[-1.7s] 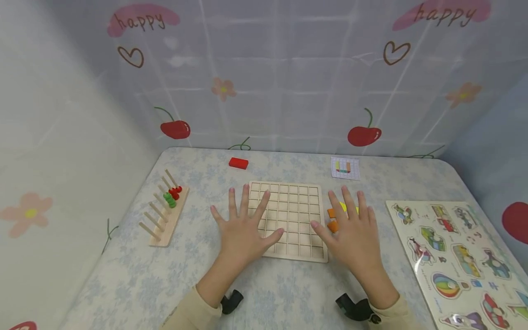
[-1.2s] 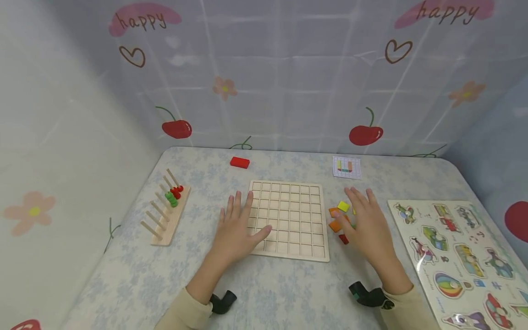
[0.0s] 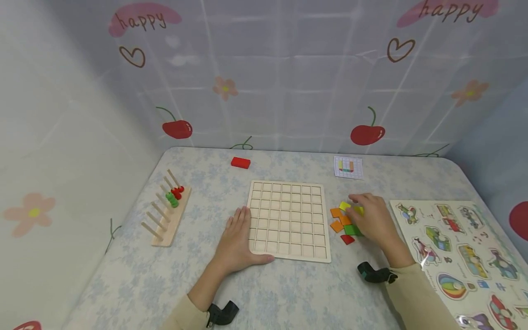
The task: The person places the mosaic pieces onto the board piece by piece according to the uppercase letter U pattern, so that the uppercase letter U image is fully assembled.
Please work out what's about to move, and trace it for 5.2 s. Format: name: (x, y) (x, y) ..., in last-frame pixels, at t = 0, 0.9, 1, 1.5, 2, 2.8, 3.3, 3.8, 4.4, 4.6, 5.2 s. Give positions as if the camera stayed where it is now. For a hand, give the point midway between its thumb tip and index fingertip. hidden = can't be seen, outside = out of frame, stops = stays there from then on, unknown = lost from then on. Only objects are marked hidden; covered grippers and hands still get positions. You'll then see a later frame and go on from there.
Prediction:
yellow square mosaic tile: (345, 206) (344, 205) (344, 205) (344, 204) (339, 199) (308, 193) (287, 193) (271, 194) (265, 194) stops
right hand: (350, 203) (347, 206) (346, 206) (346, 206) (341, 200) (310, 193) (289, 193) (271, 193) (267, 193) (267, 195) (282, 192)

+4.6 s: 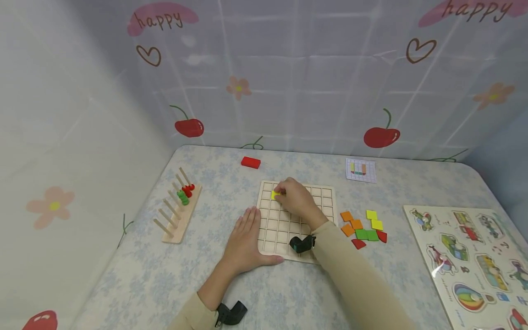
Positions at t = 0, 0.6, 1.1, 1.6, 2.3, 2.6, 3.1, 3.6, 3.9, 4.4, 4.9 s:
yellow square mosaic tile: (372, 214) (372, 214) (372, 214) (372, 214) (372, 214) (372, 214) (371, 215) (371, 214) (372, 214) (368, 210) (342, 204)
right hand: (277, 195) (292, 193) (333, 198) (367, 204) (373, 207) (372, 208) (371, 211) (371, 214) (371, 215) (368, 210) (343, 204)

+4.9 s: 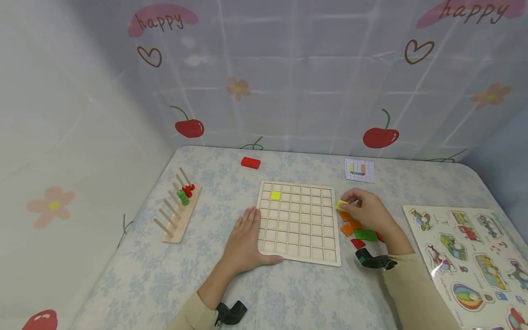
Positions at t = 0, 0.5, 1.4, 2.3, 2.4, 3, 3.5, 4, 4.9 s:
yellow square mosaic tile: (342, 204) (305, 202) (274, 203) stops
right hand: (343, 204) (306, 201) (274, 203) (283, 203) (288, 203) (329, 210) (354, 214) (371, 219) (375, 223)

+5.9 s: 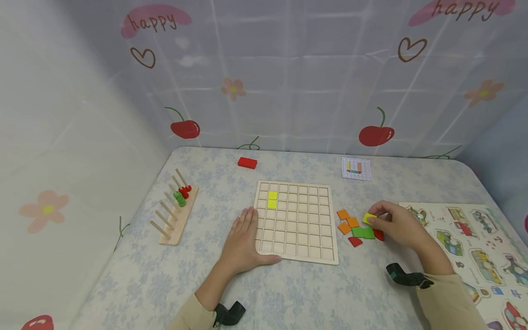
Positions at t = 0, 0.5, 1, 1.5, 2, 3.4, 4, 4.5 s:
yellow square mosaic tile: (369, 218) (324, 211) (283, 211) (271, 211) stops
right hand: (369, 219) (327, 210) (284, 210) (272, 211) (272, 211) (272, 216) (301, 212) (351, 221)

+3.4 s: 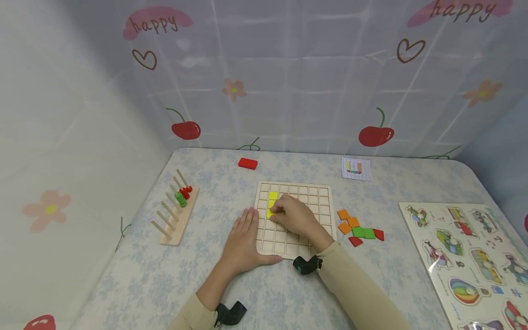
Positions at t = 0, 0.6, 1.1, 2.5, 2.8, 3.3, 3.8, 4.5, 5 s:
red quarter-circle mosaic tile: (379, 235) (379, 235) hidden (379, 233) (381, 229) (350, 224) (300, 220) (271, 219) (271, 221)
right hand: (273, 216) (301, 212) (351, 221) (377, 235) (378, 232) (350, 225) (300, 223) (271, 222) (271, 223)

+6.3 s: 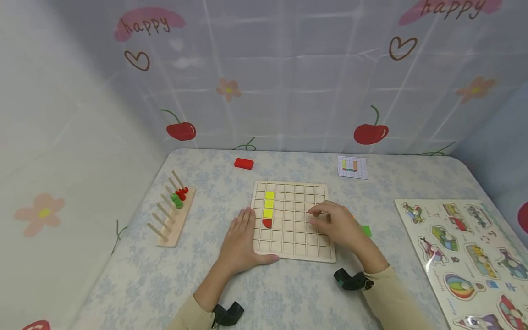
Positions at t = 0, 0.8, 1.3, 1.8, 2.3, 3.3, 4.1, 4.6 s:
green square mosaic tile: (366, 231) (366, 231) (366, 231) (364, 229) (366, 229) (310, 221) (278, 221) (277, 222)
right hand: (311, 218) (358, 221) (363, 225) (363, 229) (364, 231) (310, 221) (278, 221) (277, 224)

